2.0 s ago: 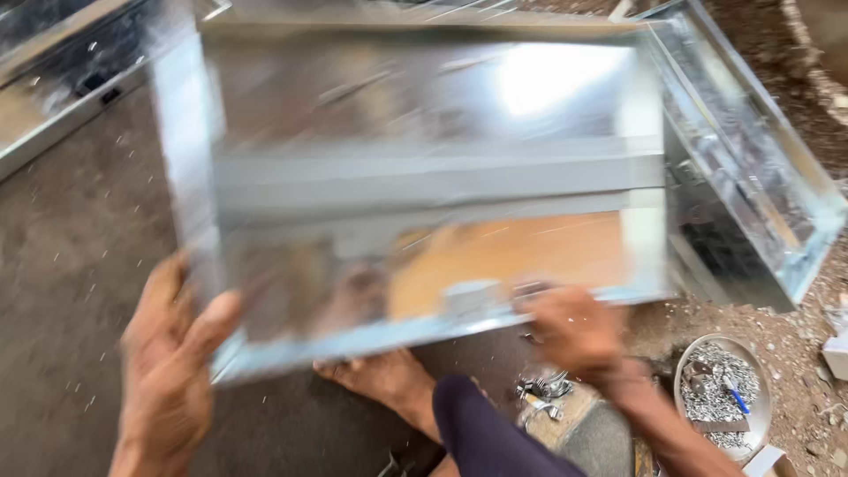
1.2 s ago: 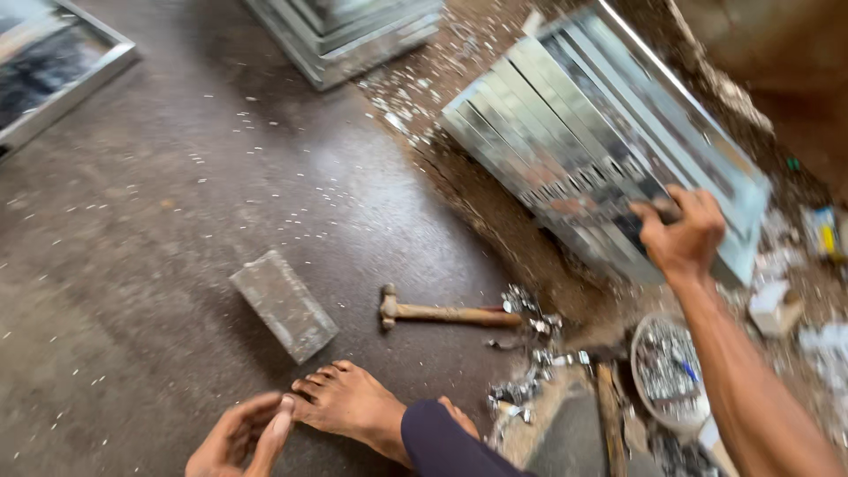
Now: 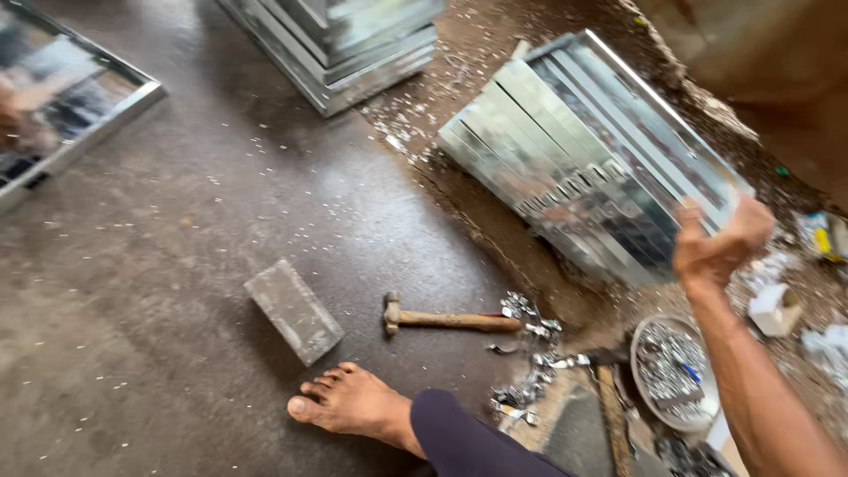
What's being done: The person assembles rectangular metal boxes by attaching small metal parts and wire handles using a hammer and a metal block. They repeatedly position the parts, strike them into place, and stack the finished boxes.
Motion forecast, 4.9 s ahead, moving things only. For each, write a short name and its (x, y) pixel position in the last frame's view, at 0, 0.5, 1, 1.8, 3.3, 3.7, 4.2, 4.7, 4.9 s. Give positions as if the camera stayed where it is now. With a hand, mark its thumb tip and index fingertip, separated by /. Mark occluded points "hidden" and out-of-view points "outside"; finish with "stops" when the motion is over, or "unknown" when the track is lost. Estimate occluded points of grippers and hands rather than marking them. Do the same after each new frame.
galvanized metal box lid: (643, 139) (648, 134) (547, 77) (547, 77) (547, 77) hidden hidden hidden hidden
galvanized metal box lid with grey lock: hidden hidden outside outside (218, 326) (218, 326) (218, 326) (226, 317) (213, 342)
curved metal handle: hidden hidden hidden hidden (505, 350) (462, 369) (392, 400) (386, 426) (355, 408)
small shiny metal clip: hidden hidden hidden hidden (317, 473) (330, 437) (378, 420) (353, 456) (314, 433)
left hand: (349, 400)/(338, 385) (380, 371)/(368, 360) (352, 387)/(340, 377) (259, 461)/(246, 452) (294, 426)/(290, 427) (330, 467)/(324, 461) (380, 435)/(371, 427) (273, 453)/(243, 436) (239, 425)/(211, 423)
right hand: (682, 191)/(715, 187) (718, 227)/(719, 241) (375, 4)/(387, 3) (400, 26)/(388, 19) (510, 299)/(508, 287) (491, 289)/(493, 284) (378, 394)/(369, 381) (396, 388)/(386, 380) (372, 370)/(366, 361)

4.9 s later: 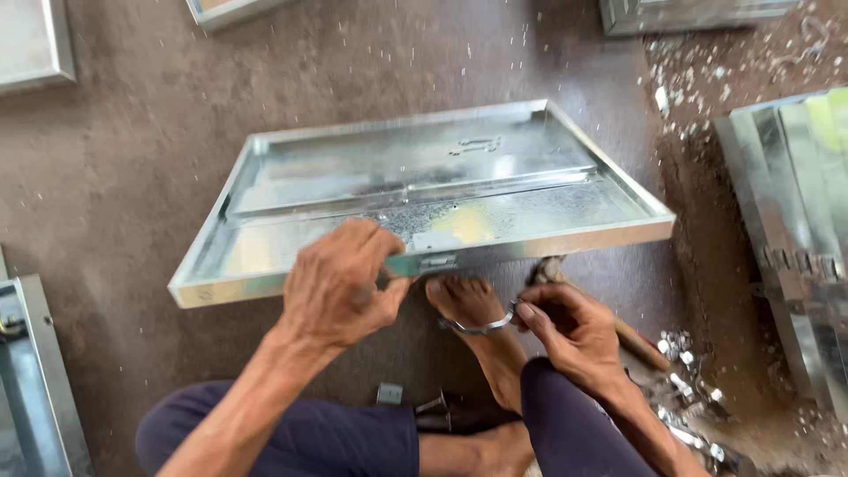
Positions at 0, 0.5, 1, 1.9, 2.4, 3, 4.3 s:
galvanized metal box lid with grey lock: (417, 199) (408, 67) (438, 155) (426, 190) (421, 181) (424, 185) (374, 144)
wooden-handled hammer: (620, 329) (620, 329) (620, 329) (589, 308) (534, 305) (760, 358) (614, 357)
curved metal handle: (477, 327) (414, 99) hidden hidden hidden hidden (450, 123)
left hand: (405, 277)/(389, 261) (388, 109)/outside (392, 196)/(405, 171) (428, 292)/(484, 254) (430, 284)/(482, 249) (434, 285)/(481, 251) (394, 127)/(376, 118)
right hand: (523, 310)/(521, 299) (449, 68)/(451, 63) (520, 157)/(495, 149) (612, 328)/(630, 313) (572, 357)/(569, 346) (632, 332)/(618, 330) (708, 322)/(708, 307)

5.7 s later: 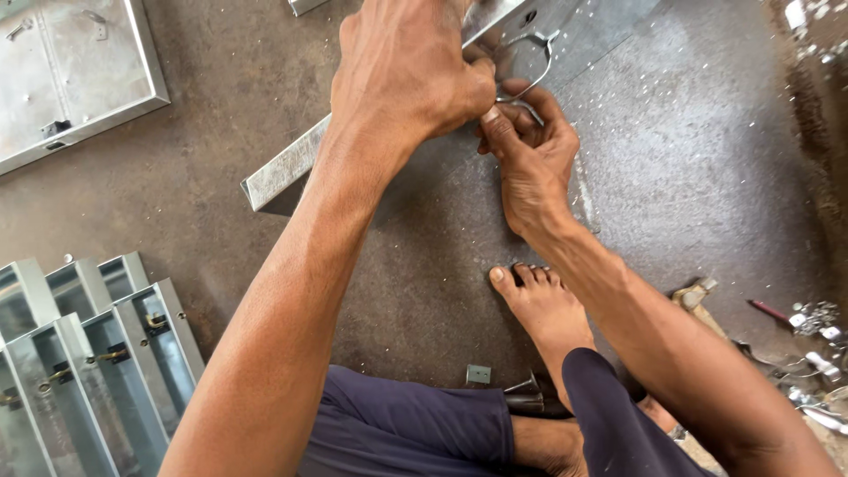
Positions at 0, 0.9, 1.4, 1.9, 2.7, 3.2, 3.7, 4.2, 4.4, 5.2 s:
galvanized metal box lid with grey lock: (444, 93) (604, 192) (618, 172) (617, 160) (610, 173) (614, 175) (618, 171) (546, 138) (545, 131) (481, 163)
wooden-handled hammer: (709, 318) (709, 318) (709, 318) (730, 351) (643, 277) outside (661, 302) (696, 334) stops
rectangular metal block: (624, 223) (624, 223) (624, 223) (624, 223) (624, 223) (624, 223) (624, 223) (624, 223) (574, 240) (548, 247)
left hand: (467, 66)/(473, 6) (594, 314)/(606, 267) (570, 309)/(612, 244) (566, 286)/(610, 237) (572, 274)/(609, 239) (564, 276)/(605, 240) (561, 281)/(609, 242) (482, 239)/(525, 178) (474, 240)/(516, 180) (448, 298)/(468, 264)
right hand: (487, 119)/(502, 95) (646, 263)/(617, 247) (632, 273)/(629, 261) (727, 371)/(771, 343) (688, 330)/(684, 338) (809, 361)/(757, 354) (698, 364)/(682, 363) (683, 351)/(713, 321) (532, 219)/(547, 201) (828, 319)/(828, 293)

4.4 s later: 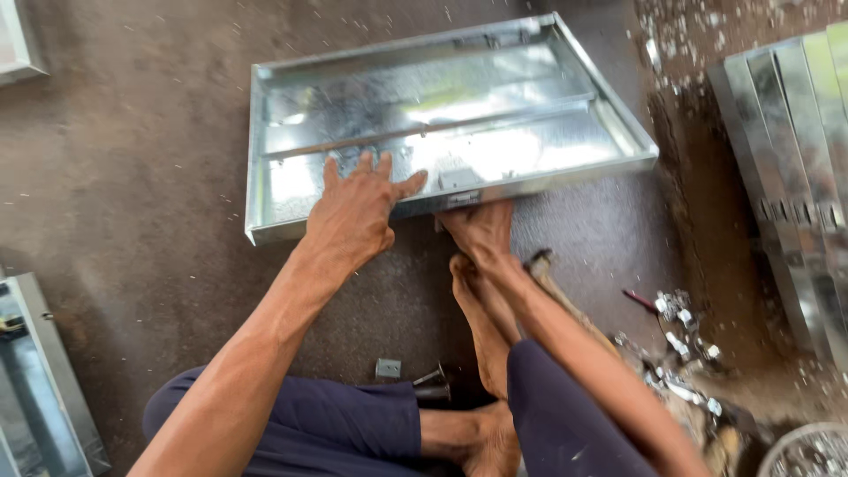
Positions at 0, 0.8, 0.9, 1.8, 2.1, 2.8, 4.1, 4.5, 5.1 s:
galvanized metal box lid with grey lock: (437, 119) (379, 147) stops
rectangular metal block: (453, 215) (455, 239) stops
small metal bracket with holes: (388, 368) (388, 368) (386, 358) (376, 310) (381, 307) (416, 292) (469, 289) (471, 294) (470, 301)
left hand: (383, 232)/(423, 174) (357, 291)/(377, 255) (392, 381)/(416, 361) (371, 325)/(369, 298) (375, 316)/(372, 292) (415, 294)/(414, 279) (470, 309)/(465, 283) (473, 309)/(470, 287) (471, 321)/(469, 297)
right hand: (440, 213)/(456, 197) (682, 302)/(681, 280) (700, 312)/(705, 295) (681, 302)/(682, 291) (667, 296)/(674, 292) (563, 292)/(562, 285) (474, 301)/(474, 287) (479, 299)/(479, 285) (484, 317)/(477, 305)

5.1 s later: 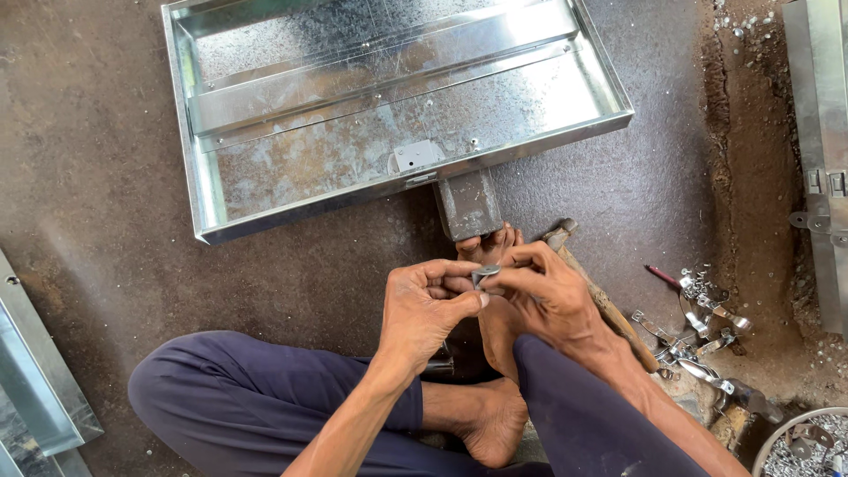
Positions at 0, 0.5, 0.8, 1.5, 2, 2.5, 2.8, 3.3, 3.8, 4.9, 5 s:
galvanized metal box lid with grey lock: (388, 86) (388, 86) (388, 86) (388, 86) (373, 73) (355, 136) (355, 132) (359, 135) stops
wooden-handled hammer: (603, 299) (603, 299) (603, 299) (603, 299) (603, 299) (603, 299) (603, 299) (585, 296) (543, 269) (556, 262) (684, 338)
small metal bracket with holes: (485, 274) (488, 276) (495, 273) (468, 226) (470, 224) hidden hidden hidden hidden hidden hidden
left hand: (484, 296)/(483, 269) (480, 292)/(481, 266) (480, 285)/(483, 262) (442, 261)/(467, 238) (349, 180)/(359, 171) (371, 260)/(369, 252) (371, 253)/(364, 236) (366, 245)/(365, 234) (366, 253)/(357, 227) (365, 251)/(365, 234) (364, 250)/(364, 234)
right hand: (498, 292)/(492, 279) (490, 289)/(491, 270) (494, 271)/(505, 253) (575, 228)/(581, 220) (606, 103)/(600, 89) (588, 193)/(589, 160) (605, 290)/(621, 263) (620, 355)/(613, 336) (560, 307)/(568, 317) (573, 322)/(585, 327) (566, 327)/(585, 332)

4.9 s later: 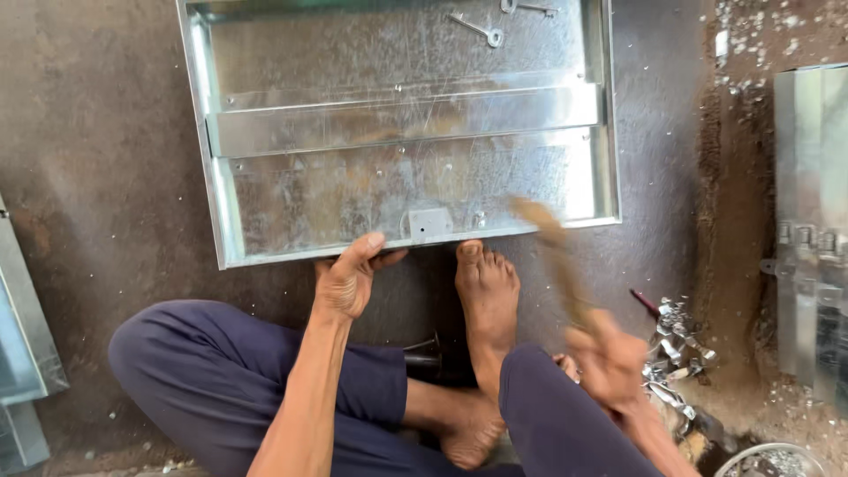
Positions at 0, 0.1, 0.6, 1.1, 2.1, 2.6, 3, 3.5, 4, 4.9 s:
galvanized metal box lid with grey lock: (404, 122) (405, 122) (404, 121) (401, 121) outside outside outside outside hidden hidden
galvanized metal box lid with black lock: hidden hidden hidden hidden hidden outside outside (501, 76) (410, 154) (407, 144)
wooden-handled hammer: (563, 269) (678, 349) (601, 274) (592, 316) (649, 312) stops
left hand: (375, 238)/(376, 222) (375, 237)/(376, 221) (374, 241)/(370, 218) (369, 243)/(375, 235) (528, 266)/(541, 230) (399, 262)/(399, 234) unknown
right hand: (564, 334)/(574, 340) (558, 337)/(575, 344) (583, 331)/(589, 336) (600, 347)/(616, 339) outside outside outside (638, 269)/(631, 245) (561, 205)/(551, 188) (679, 300)/(688, 299)

